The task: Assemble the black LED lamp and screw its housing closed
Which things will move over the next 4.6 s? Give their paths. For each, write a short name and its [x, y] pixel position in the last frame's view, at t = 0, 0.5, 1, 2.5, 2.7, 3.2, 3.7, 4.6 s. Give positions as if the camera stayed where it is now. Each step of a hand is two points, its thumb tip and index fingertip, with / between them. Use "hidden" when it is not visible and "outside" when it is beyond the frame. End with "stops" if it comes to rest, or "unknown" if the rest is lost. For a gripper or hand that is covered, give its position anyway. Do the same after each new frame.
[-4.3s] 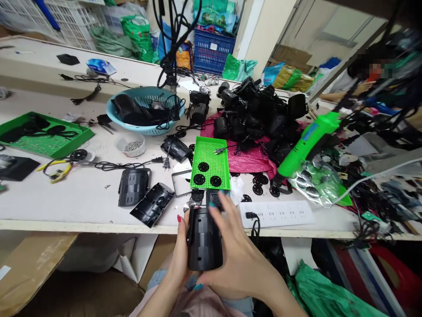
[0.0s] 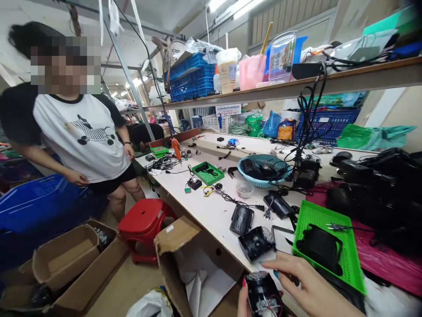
black LED lamp body with wiring: hidden outside outside [292, 306] [295, 308] [295, 312] [298, 314] outside
clear honeycomb lens disc: hidden [268, 278] [273, 278] [284, 273] [286, 274] [285, 278] [289, 279] [308, 294]
right hand: [278, 276]/[262, 272] outside/[420, 260] outside outside/[313, 313] outside outside outside outside

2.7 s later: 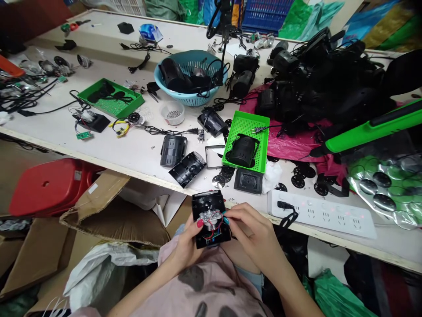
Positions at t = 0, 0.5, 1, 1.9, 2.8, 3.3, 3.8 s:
black LED lamp body with wiring: [211, 219] [211, 221] [213, 222] [219, 226] [219, 227] [216, 219] [215, 215]
clear honeycomb lens disc: [207, 194] [207, 196] [209, 197] [220, 208] [223, 213] [216, 198] [212, 191]
left hand: [204, 219]/[212, 206] [209, 223]/[208, 200] [212, 222]/[214, 204] [225, 241]/[219, 203] [227, 250]/[218, 199] [222, 229]/[217, 198] [217, 234]/[216, 204]
right hand: [233, 220]/[223, 220] [231, 222]/[221, 224] [234, 222]/[225, 225] [254, 232]/[248, 228] [233, 226]/[231, 229] [233, 221]/[229, 223] [233, 213]/[227, 206]

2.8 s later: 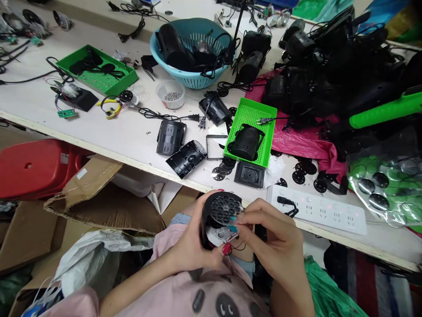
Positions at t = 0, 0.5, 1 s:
black LED lamp body with wiring: [221, 224] [217, 215] [215, 210]
clear honeycomb lens disc: [225, 209] [217, 192] [213, 184]
left hand: [227, 246]/[220, 194] [223, 225]/[217, 191] [217, 230]/[216, 198]
right hand: [236, 223]/[235, 227] [236, 217]/[232, 220] [235, 208]/[230, 201]

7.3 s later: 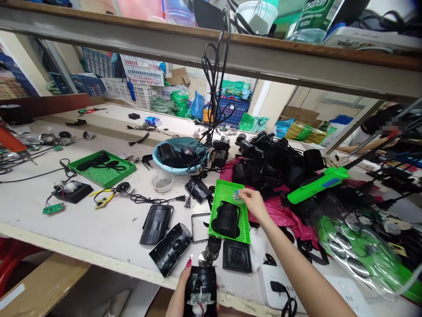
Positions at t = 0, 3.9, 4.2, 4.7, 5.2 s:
black LED lamp body with wiring: [200, 293] [200, 304] [200, 295] [207, 282] [208, 285]
strip of clear plastic lenses: hidden [236, 186] [237, 193] [232, 193] [236, 192]
left hand: [189, 248]/[196, 251] [195, 256]/[201, 253] [195, 254]/[207, 261] [204, 250]/[207, 248] [225, 199]/[229, 197]
right hand: [236, 189]/[237, 192] [257, 168]/[254, 174] [264, 194]/[266, 194] [243, 204]/[234, 197] [237, 201]/[233, 192]

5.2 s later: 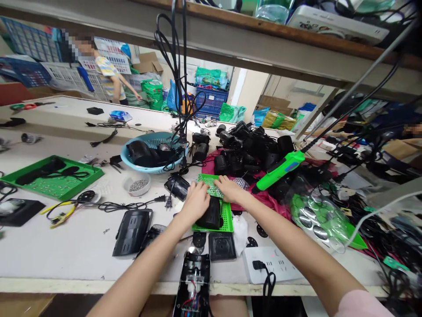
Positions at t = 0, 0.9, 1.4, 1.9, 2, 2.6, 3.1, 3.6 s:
black LED lamp body with wiring: [194, 285] [194, 285] [197, 284] [201, 285] [203, 288] [216, 300] [216, 303] outside
clear honeycomb lens disc: hidden [240, 196] [234, 247] [230, 259] [226, 258] [224, 275] [213, 271] [224, 282]
left hand: [206, 195]/[211, 192] [212, 187]/[216, 182] [188, 263]/[190, 257] [193, 262]/[197, 256] [195, 264]/[200, 261] [201, 294]/[201, 263] [202, 298]/[199, 266] [209, 288]/[216, 278]
right hand: [219, 194]/[215, 186] [234, 200]/[241, 189] [232, 257]/[237, 237] [228, 267]/[235, 254] [229, 266]/[231, 256] [223, 281]/[231, 262] [215, 283]/[223, 265] [206, 259]/[211, 280]

